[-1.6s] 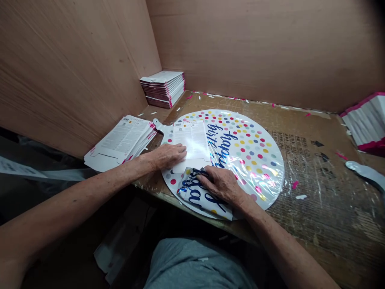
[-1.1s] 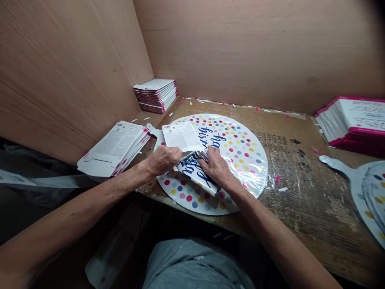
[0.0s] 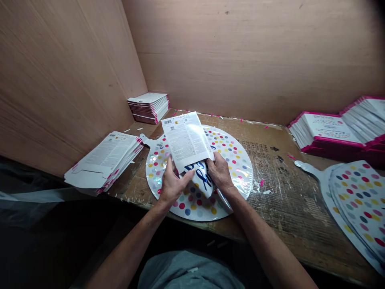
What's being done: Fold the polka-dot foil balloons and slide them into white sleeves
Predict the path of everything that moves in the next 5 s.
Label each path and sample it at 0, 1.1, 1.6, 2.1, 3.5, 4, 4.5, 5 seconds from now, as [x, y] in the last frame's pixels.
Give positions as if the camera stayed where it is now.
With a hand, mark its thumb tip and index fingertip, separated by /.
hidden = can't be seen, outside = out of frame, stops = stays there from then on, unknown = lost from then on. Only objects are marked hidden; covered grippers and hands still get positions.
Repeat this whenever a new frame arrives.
polka-dot foil balloon: [202, 177] [195, 180] [199, 182] [234, 205] [205, 183] [200, 177] [200, 193] hidden
white printed sleeve: [187, 140] [148, 177] [147, 177] [193, 166] [186, 152] [186, 141] [183, 154] [195, 164]
right hand: [208, 158]/[208, 159] [203, 191]/[200, 172] [203, 168]/[202, 170] [229, 187]/[230, 189] [205, 169]/[209, 161] [203, 162]/[205, 155] [208, 201]/[198, 185] [192, 191]/[185, 183]

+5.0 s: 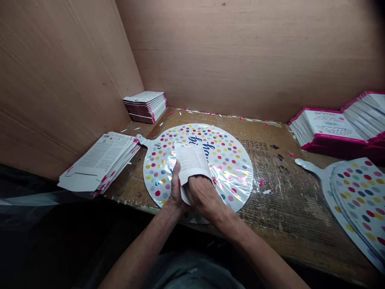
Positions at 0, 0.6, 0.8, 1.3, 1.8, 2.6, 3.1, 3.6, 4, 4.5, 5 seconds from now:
white printed sleeve: [192, 165] [210, 196] [211, 198] [210, 198] [207, 196] [222, 196] [194, 159] [146, 100] [144, 95] stops
polka-dot foil balloon: [208, 159] [208, 159] [208, 159] [208, 159] [208, 159] [208, 159] [208, 159] [208, 159] [208, 159] [184, 168] [184, 178]
left hand: [178, 163]/[204, 168] [214, 193]/[216, 181] [215, 196]/[217, 184] [215, 196]/[217, 185] [214, 211]/[211, 206] [203, 211]/[188, 190] [187, 179]/[185, 178] [135, 106]/[135, 108] [157, 127]/[153, 121] [188, 191]/[183, 170] [173, 197]/[175, 191]
right hand: [189, 192]/[182, 184] [222, 216]/[217, 211] [218, 222]/[215, 220] [208, 216]/[215, 216] [226, 241]/[219, 227] [227, 236]/[221, 227] [190, 182]/[194, 186] [161, 179]/[162, 184] [233, 143]/[244, 148] [169, 153]/[176, 155] [153, 153]/[155, 154]

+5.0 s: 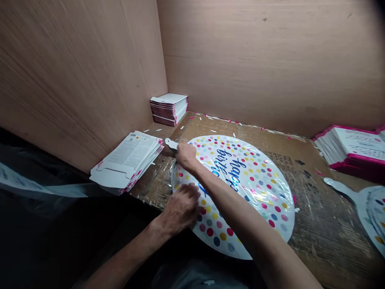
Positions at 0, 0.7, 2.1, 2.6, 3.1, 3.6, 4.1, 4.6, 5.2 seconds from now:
polka-dot foil balloon: [232, 186] [251, 187] [280, 182] [309, 179] [282, 151] [254, 150] [250, 148] [256, 175] [203, 190]
left hand: [201, 203]/[201, 196] [186, 169]/[185, 163] [241, 194]/[227, 177] [259, 179]/[248, 192] [228, 157]/[223, 162] [221, 152]/[218, 145] [231, 159]/[222, 148] [234, 188]/[239, 181] [187, 196]/[190, 183]
right hand: [177, 155]/[178, 156] [212, 160]/[212, 165] [249, 168]/[248, 164] [261, 211]/[272, 179] [264, 146]/[267, 153] [272, 161]/[273, 162] [257, 165]/[250, 160] unknown

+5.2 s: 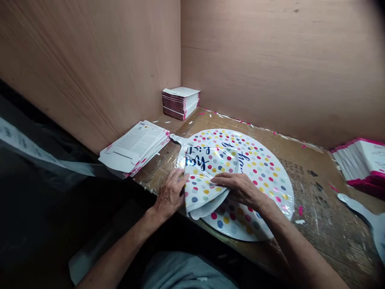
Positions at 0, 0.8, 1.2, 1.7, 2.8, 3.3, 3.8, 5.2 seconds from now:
polka-dot foil balloon: [203, 183] [198, 167] [198, 174] [196, 155] [205, 174] [219, 190] [234, 200] [221, 180]
white printed sleeve: [134, 146] [134, 146] [134, 146] [134, 146] [134, 146] [135, 144] hidden [212, 151]
left hand: [186, 189]/[191, 177] [185, 173]/[185, 160] [181, 166]/[195, 163] [181, 160]/[180, 163] [204, 155]/[202, 156] [147, 152]/[139, 153] unknown
right hand: [220, 190]/[210, 183] [196, 170]/[196, 162] [214, 185]/[204, 180] [206, 148]/[210, 155] [205, 166]/[204, 162] [217, 175]/[225, 179] [234, 184]/[240, 190] [222, 192]/[231, 170]

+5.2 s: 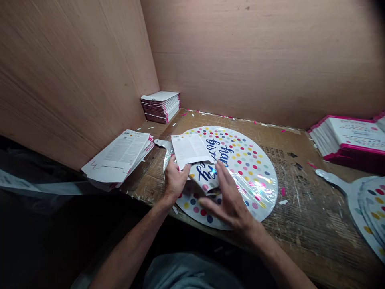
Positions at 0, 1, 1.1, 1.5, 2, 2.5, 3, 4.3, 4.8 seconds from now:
white printed sleeve: [191, 150] [208, 166] [204, 164] [218, 169] [222, 195] [227, 201] [234, 201] [216, 169] [184, 140]
left hand: [194, 165]/[184, 155] [196, 165]/[218, 166] [192, 163]/[211, 163] [208, 175]/[216, 174] [227, 195]/[226, 181] [233, 203]/[236, 188] [241, 207]/[242, 192] [219, 193]/[214, 188] [169, 144]/[170, 149]

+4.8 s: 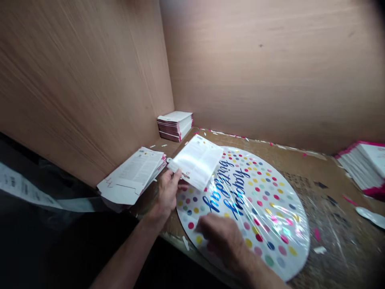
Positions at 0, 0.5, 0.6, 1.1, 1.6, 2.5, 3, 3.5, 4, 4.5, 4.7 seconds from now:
white printed sleeve: [197, 161] [174, 115] stops
polka-dot foil balloon: [238, 201] [238, 201] [238, 201] [237, 203] [236, 205] [248, 207] [261, 204] [256, 170] [248, 171] [243, 173] [241, 178]
left hand: [184, 167]/[183, 172] [171, 129]/[168, 135] [179, 157]/[172, 164] [184, 203]/[180, 209] [182, 177]/[180, 179] [231, 243]/[219, 248] [261, 209]/[242, 204] [222, 179]/[220, 184] [228, 175]/[224, 162] [236, 185]/[224, 168] [239, 191]/[227, 168]

